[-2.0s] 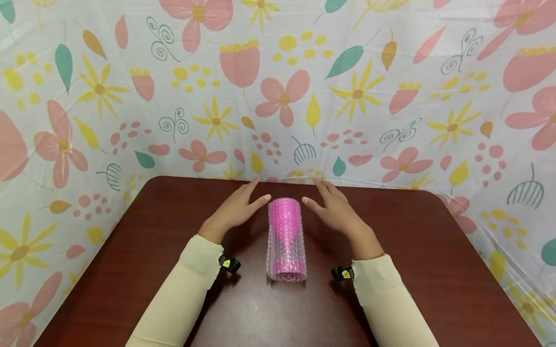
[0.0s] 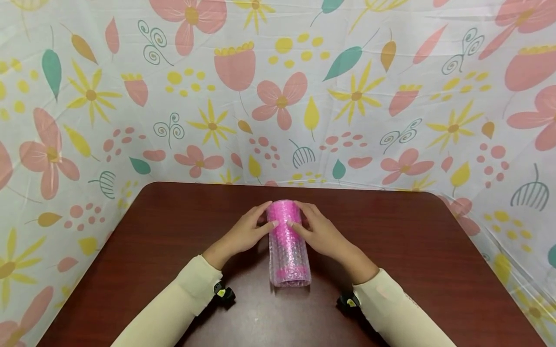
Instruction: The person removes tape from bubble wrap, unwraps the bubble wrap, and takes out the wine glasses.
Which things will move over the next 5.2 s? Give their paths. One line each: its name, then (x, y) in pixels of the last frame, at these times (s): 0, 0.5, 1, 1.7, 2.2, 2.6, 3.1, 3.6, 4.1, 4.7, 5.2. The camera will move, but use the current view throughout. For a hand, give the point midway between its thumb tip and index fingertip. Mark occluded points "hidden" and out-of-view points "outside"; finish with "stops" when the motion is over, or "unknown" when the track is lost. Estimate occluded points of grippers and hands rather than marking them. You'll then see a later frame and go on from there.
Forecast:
pink wine glasses in bubble wrap: (288, 243) (290, 233) (292, 225) (287, 220) (286, 221) (284, 222) (281, 223) (280, 223) stops
left hand: (283, 211) (288, 200) (285, 192) (287, 191) (287, 192) (287, 192) (286, 193) (286, 191) stops
right hand: (300, 213) (304, 203) (308, 196) (309, 191) (312, 189) (315, 190) (313, 192) stops

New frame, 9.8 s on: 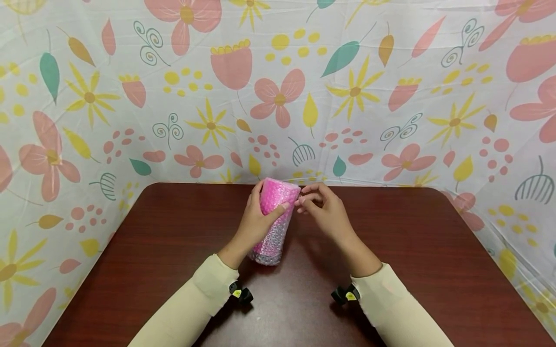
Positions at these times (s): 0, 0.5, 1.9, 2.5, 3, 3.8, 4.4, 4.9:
pink wine glasses in bubble wrap: (274, 222) (272, 221) (271, 216) (267, 213) (269, 213) stops

